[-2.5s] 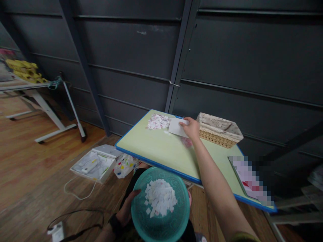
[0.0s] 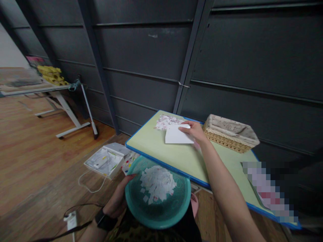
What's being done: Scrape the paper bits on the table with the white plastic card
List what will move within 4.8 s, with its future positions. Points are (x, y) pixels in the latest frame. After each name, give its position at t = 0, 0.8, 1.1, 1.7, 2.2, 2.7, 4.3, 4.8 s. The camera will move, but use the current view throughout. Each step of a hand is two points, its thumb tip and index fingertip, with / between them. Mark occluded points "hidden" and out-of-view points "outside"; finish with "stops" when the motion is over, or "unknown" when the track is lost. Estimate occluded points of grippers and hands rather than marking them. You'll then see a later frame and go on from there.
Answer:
white plastic card: (177, 134) (174, 139) (168, 144) (191, 125) (180, 124) (181, 124) (184, 128) (187, 128)
teal plastic colander bowl: (158, 193) (158, 192) (158, 193) (158, 193) (162, 202) (163, 204) hidden hidden
left hand: (137, 176)/(142, 173) (138, 176)/(143, 174) (138, 177)/(142, 175) (138, 177)/(140, 178) (144, 187)/(148, 186) (145, 189)/(148, 188) unknown
right hand: (179, 128)/(180, 125) (175, 134)/(175, 130) (169, 138)/(169, 134) (197, 120)/(198, 120) (185, 124)/(184, 122) (187, 123)/(186, 121) (189, 123)/(189, 121) (192, 123)/(192, 121)

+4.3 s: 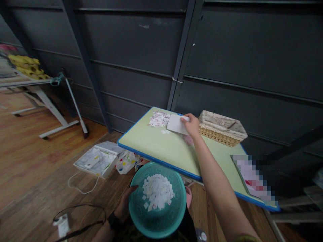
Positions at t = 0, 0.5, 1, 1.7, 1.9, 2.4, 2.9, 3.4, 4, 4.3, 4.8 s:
white plastic card: (177, 124) (181, 125) (180, 125) (179, 124) (180, 125) (175, 126) (172, 129) (164, 141) (163, 143) (165, 134) (168, 131)
teal plastic colander bowl: hidden hidden (158, 200) (158, 200) (158, 200) (158, 200) (152, 189) (151, 187) (151, 191) stops
right hand: (182, 119)/(182, 118) (186, 119)/(185, 117) (185, 120)/(184, 118) (184, 120)/(183, 118) (185, 121)/(184, 118) (179, 120)/(179, 119) (176, 123)/(176, 122) (167, 133)/(167, 130) (164, 136)/(165, 134) (169, 128)/(169, 126) (171, 125)/(172, 123)

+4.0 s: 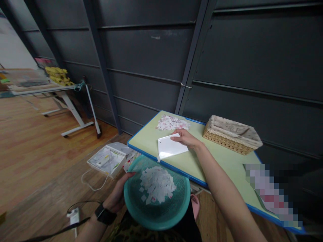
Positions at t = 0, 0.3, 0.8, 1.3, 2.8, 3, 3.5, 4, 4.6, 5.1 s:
white plastic card: (171, 147) (172, 138) (175, 134) (171, 142) (182, 125) (179, 126) (180, 126) (180, 129) (181, 131) (182, 131)
right hand: (171, 139)/(172, 137) (176, 131)/(177, 129) (179, 129)/(180, 127) (173, 136)/(173, 133) (187, 123)/(188, 124) (185, 124)/(185, 125) (186, 123)/(187, 125) stops

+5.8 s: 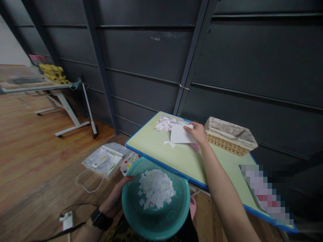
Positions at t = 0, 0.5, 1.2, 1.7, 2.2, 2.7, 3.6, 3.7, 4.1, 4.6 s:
white plastic card: (181, 134) (183, 136) (180, 136) (178, 137) (183, 137) (184, 139) (179, 143) (179, 143) (173, 148) (179, 141)
left hand: (135, 179)/(137, 181) (137, 179)/(138, 182) (136, 180)/(139, 182) (136, 179)/(139, 182) (136, 179)/(138, 182) (137, 179)/(139, 182) (137, 178)/(140, 180) (136, 175)/(142, 176) (137, 177)/(141, 179) (137, 179)/(140, 182)
right hand: (185, 127)/(187, 127) (184, 128)/(187, 129) (183, 129)/(186, 129) (181, 129)/(184, 129) (184, 129)/(187, 129) (186, 131)/(188, 130) (180, 136)/(182, 134) (180, 135)/(183, 133) (175, 141)/(179, 138) (183, 135)/(188, 134)

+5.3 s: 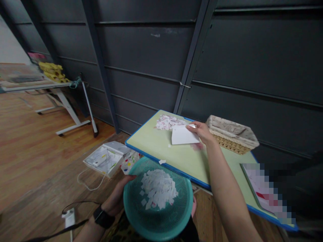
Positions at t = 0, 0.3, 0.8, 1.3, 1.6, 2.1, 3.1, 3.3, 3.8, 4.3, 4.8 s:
white plastic card: (183, 135) (179, 137) (179, 138) (172, 143) (173, 142) (174, 142) (181, 137) (179, 140) (181, 139) (185, 137) (172, 156)
right hand: (187, 127)/(189, 127) (181, 130)/(183, 129) (181, 131)/(183, 130) (174, 136)/(177, 135) (176, 135)/(179, 134) (176, 135)/(179, 133) (183, 130)/(185, 130) (181, 133)/(184, 132) (182, 132)/(185, 130) (186, 131)/(190, 132) (177, 170)/(170, 164)

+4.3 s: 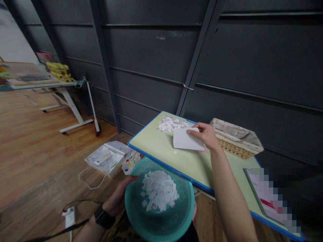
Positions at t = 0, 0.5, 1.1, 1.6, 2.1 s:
white plastic card: (187, 139) (174, 157) (174, 159) (176, 156) (182, 165)
right hand: (188, 133)/(192, 134) (179, 172)/(172, 165) (180, 173)/(173, 168) (184, 170)/(177, 165) (190, 170)/(190, 172)

